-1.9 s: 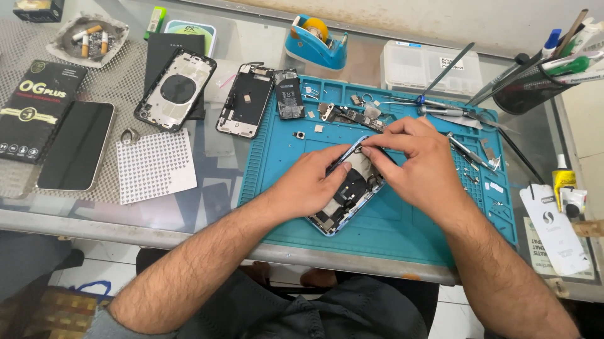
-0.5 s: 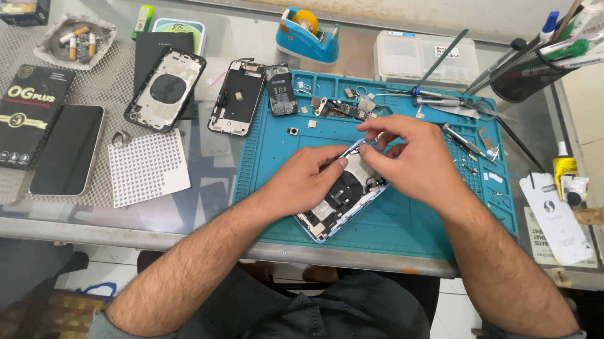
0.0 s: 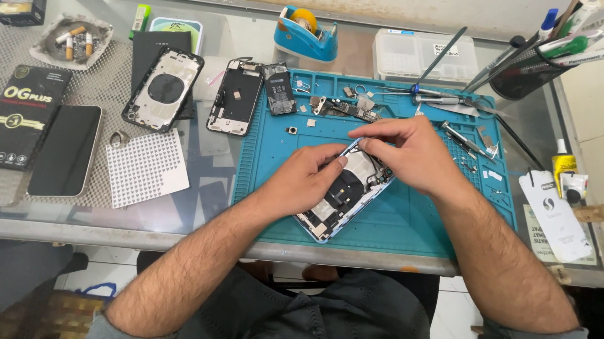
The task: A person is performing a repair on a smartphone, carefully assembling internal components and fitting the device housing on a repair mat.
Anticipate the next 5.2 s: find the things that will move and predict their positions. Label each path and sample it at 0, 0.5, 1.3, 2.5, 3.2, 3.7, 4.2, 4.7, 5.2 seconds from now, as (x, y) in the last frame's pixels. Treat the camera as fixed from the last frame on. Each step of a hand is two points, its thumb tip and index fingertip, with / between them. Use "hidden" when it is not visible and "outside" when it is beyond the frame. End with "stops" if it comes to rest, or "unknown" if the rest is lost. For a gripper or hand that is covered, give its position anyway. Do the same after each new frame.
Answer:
open blue smartphone housing: (343, 190) (341, 193) (338, 195) (335, 196) (332, 198) (329, 210) (331, 204) (351, 138) (357, 141)
left hand: (342, 159)/(357, 151) (343, 162)/(356, 157) (342, 158)/(346, 176) (338, 157)/(343, 171) (339, 164)/(349, 167) (338, 176)/(348, 180) (337, 168)/(350, 173) (340, 147)/(336, 115) (349, 165)/(345, 101)
right hand: (364, 145)/(351, 134) (361, 145)/(349, 135) (354, 156)/(341, 138) (346, 156)/(338, 144) (357, 153)/(345, 138) (351, 169)/(344, 169) (355, 161)/(347, 146) (333, 183)/(342, 119) (349, 170)/(338, 143)

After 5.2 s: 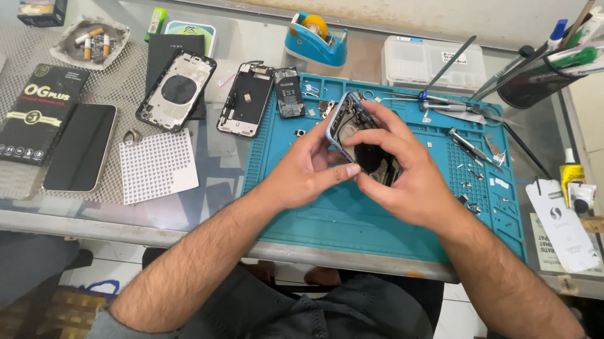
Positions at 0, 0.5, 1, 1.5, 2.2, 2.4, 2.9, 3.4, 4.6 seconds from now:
open blue smartphone housing: (365, 144) (362, 149) (364, 150) (365, 151) (366, 180) (366, 180) (366, 183) (368, 185) (370, 181)
left hand: (356, 167)/(354, 104) (360, 171)/(358, 106) (359, 171)/(354, 106) (359, 174)/(353, 107) (355, 172)/(374, 135) (356, 174)/(375, 139) (356, 177)/(377, 141) (358, 181)/(378, 144) (362, 183)/(370, 133)
right hand: (356, 172)/(346, 145) (356, 175)/(347, 150) (356, 175)/(350, 153) (360, 177)/(350, 153) (367, 147)/(366, 135) (361, 150)/(363, 142) (360, 152)/(363, 143) (362, 152)/(365, 142) (364, 164)/(373, 145)

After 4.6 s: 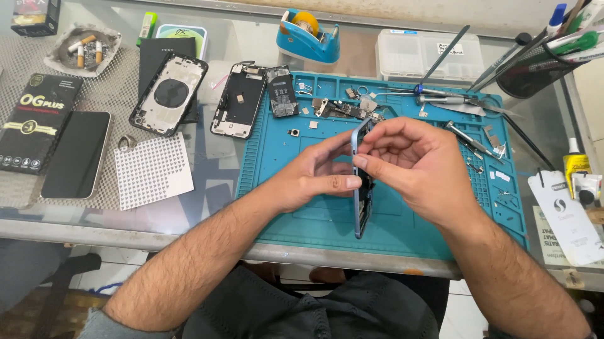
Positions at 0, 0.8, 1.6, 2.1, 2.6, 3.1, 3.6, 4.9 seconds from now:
open blue smartphone housing: (363, 179) (362, 181) (364, 182) (363, 181) (364, 182) (362, 191) (344, 188) (344, 198)
left hand: (355, 181)/(363, 130) (358, 191)/(361, 118) (362, 191)/(365, 118) (361, 189)/(364, 116) (361, 190)/(365, 115) (349, 174)/(372, 145) (344, 149)/(378, 172) (360, 171)/(377, 185)
right hand: (356, 162)/(364, 143) (354, 173)/(352, 153) (361, 163)/(353, 153) (358, 161)/(353, 153) (359, 166)/(353, 152) (363, 156)/(352, 143) (376, 146)/(374, 135) (378, 153)/(379, 159)

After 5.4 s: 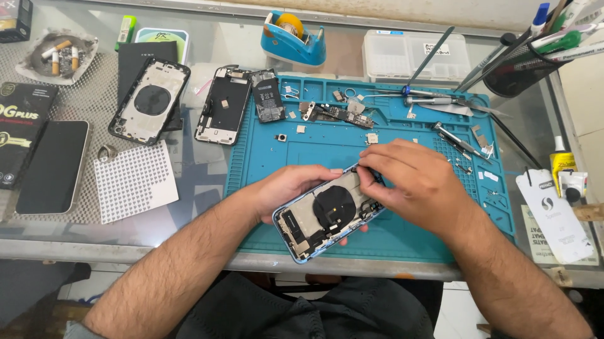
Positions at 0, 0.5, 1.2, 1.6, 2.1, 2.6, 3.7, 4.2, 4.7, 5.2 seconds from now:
open blue smartphone housing: (331, 209) (329, 214) (330, 212) (348, 190) (352, 196) (351, 197) (352, 175) (356, 161) (357, 156) (357, 154)
left hand: (350, 182)/(366, 200) (349, 187)/(365, 207) (345, 182)/(370, 196) (338, 173)/(369, 162) (341, 187)/(368, 169) (341, 189)/(368, 175) (337, 186)/(362, 152) (339, 175)/(355, 145) (323, 149)/(336, 132) (322, 148)/(335, 138)
right hand: (363, 163)/(362, 165) (359, 172)/(361, 173) (363, 163)/(362, 160) (373, 155)/(374, 139) (352, 181)/(349, 159) (363, 195)/(351, 162) (352, 202)/(366, 129) (344, 204)/(338, 145) (347, 198)/(337, 144) (345, 199)/(336, 145)

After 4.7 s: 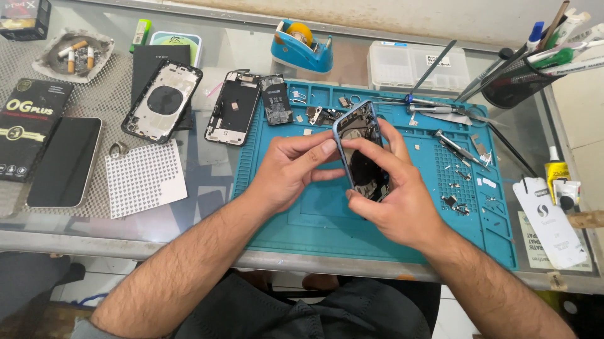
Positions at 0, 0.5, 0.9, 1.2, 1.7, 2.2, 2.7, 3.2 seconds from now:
left hand: (330, 148)/(343, 133) (330, 147)/(342, 138) (330, 148)/(343, 144) (330, 148)/(343, 142) (328, 149)/(341, 143) stops

